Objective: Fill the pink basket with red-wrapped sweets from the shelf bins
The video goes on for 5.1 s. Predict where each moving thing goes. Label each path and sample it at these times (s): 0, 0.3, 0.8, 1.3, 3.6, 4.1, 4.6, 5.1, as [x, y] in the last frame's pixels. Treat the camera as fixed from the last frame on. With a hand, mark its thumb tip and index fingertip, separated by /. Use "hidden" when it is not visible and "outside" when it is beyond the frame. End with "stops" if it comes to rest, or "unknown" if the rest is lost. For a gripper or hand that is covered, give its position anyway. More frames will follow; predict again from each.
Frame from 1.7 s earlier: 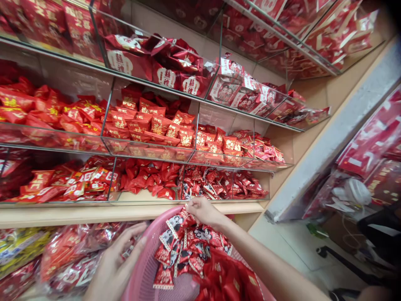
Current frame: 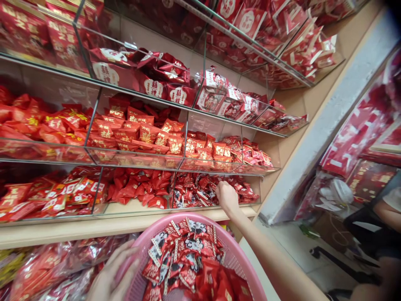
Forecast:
pink plastic basket: [189, 278] [190, 280] [188, 281] [188, 281] hidden hidden [189, 264] [195, 267]
red sweet with cartoon wrapper: [216, 190] [216, 190] [171, 224] [179, 237] hidden hidden hidden hidden
red sweet with cartoon wrapper: hidden hidden hidden hidden [204, 196] [206, 195] [208, 193] [213, 196]
left hand: [138, 262]/[143, 251] [139, 258]/[143, 248] [173, 242]/[177, 248] [179, 252]/[177, 269] unknown
right hand: [220, 187]/[217, 190] [222, 190]/[221, 194] [189, 220]/[188, 226] [192, 231]/[194, 230] [206, 195]/[205, 195] [209, 192]/[207, 194] [212, 192]/[207, 192] [218, 198]/[212, 197]

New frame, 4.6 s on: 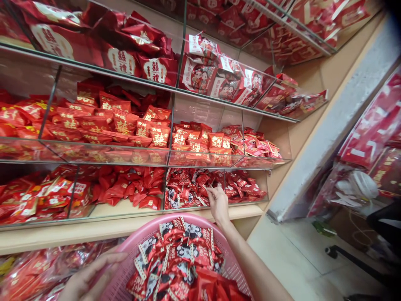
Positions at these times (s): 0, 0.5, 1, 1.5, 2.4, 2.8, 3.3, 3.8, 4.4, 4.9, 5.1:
pink plastic basket: [179, 278] [182, 285] outside outside outside outside outside outside outside stops
red sweet with cartoon wrapper: [206, 191] [207, 195] [166, 272] [176, 249] [179, 229] [197, 225] [167, 268] hidden hidden hidden hidden
left hand: [117, 268]/[124, 258] [123, 264]/[129, 253] [159, 242]/[169, 241] [170, 239]/[176, 237] [162, 219]/[169, 227] [123, 244]/[131, 238] [117, 264]/[128, 252] [118, 264]/[130, 254] [155, 295]/[154, 298] [151, 269]/[149, 280] [152, 270]/[151, 277]
right hand: [209, 190]/[205, 190] [213, 198]/[206, 197] outside/[171, 280] [188, 243]/[186, 259] [193, 214]/[199, 231] [205, 215]/[211, 224] [173, 256]/[178, 273] [166, 263]/[168, 260] [170, 258]/[172, 252] [165, 243]/[171, 242] [189, 213]/[196, 223]

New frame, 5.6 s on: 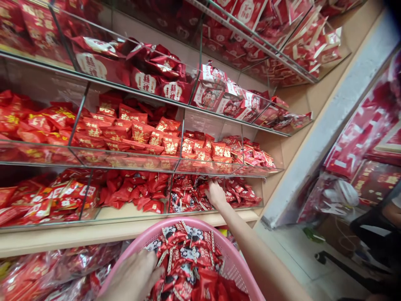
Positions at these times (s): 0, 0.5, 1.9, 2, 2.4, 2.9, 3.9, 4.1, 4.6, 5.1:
red sweet with cartoon wrapper: hidden [205, 192] [181, 245] [177, 248] [177, 240] [179, 241] [178, 241] [179, 243] [187, 274] [191, 259]
left hand: [158, 262]/[152, 275] [161, 264]/[154, 276] [162, 266]/[151, 281] [164, 255]/[156, 273] [173, 243]/[177, 243] [176, 247]/[170, 251] [183, 260]/[176, 273] [183, 265]/[177, 281] [186, 280]/outside [173, 271]/[178, 284]
right hand: [208, 189]/[207, 180] [207, 191]/[206, 184] [202, 260]/[188, 255] [200, 263]/[186, 258] [199, 251]/[191, 231] [194, 228]/[192, 243] [197, 228]/[198, 247] [199, 229]/[202, 248] [196, 247]/[199, 262] [204, 230]/[206, 244]

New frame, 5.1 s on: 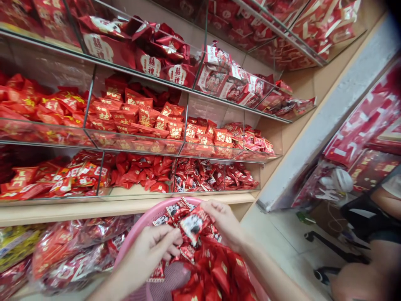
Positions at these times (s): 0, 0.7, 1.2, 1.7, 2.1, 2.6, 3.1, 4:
pink plastic basket: [185, 263] [185, 266] [184, 265] [189, 257] [190, 254] [190, 253] [187, 257] [187, 257]
red sweet with cartoon wrapper: [194, 224] [185, 211] [184, 207] hidden hidden hidden hidden hidden
red sweet with cartoon wrapper: hidden hidden hidden hidden [197, 186] [202, 183] [178, 204] [186, 203]
left hand: [179, 231]/[183, 242] [141, 226]/[144, 218] [145, 225]/[148, 218] [149, 228]/[152, 220] [149, 228]/[151, 221] [147, 224]/[151, 218] [172, 207]/[173, 209] [177, 203]/[176, 206]
right hand: [205, 202]/[207, 214] [193, 212]/[192, 207] [191, 210]/[191, 204] [203, 185]/[199, 184] [200, 190]/[195, 190] [204, 179]/[201, 183] [197, 210]/[188, 202] [197, 194]/[196, 202]

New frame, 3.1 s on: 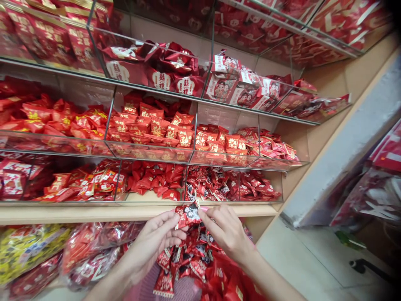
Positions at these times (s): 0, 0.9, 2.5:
pink plastic basket: [193, 273] [193, 273] [198, 287]
red sweet with cartoon wrapper: [187, 215] [196, 214] hidden
right hand: [207, 223]/[198, 214] [207, 205]/[207, 214] [243, 228]/[240, 227]

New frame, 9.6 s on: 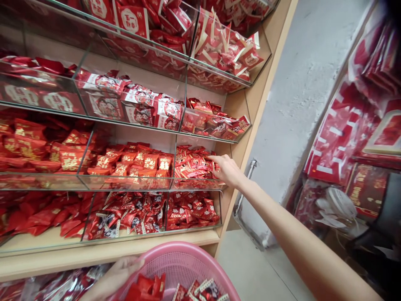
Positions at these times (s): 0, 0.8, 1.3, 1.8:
pink plastic basket: [175, 291] outside outside outside
small pinkish-red sweet: [212, 165] [214, 157] [169, 268] [173, 291]
right hand: [214, 169]/[208, 158] [213, 167]/[215, 152] [175, 265]/[175, 270] outside/[177, 297]

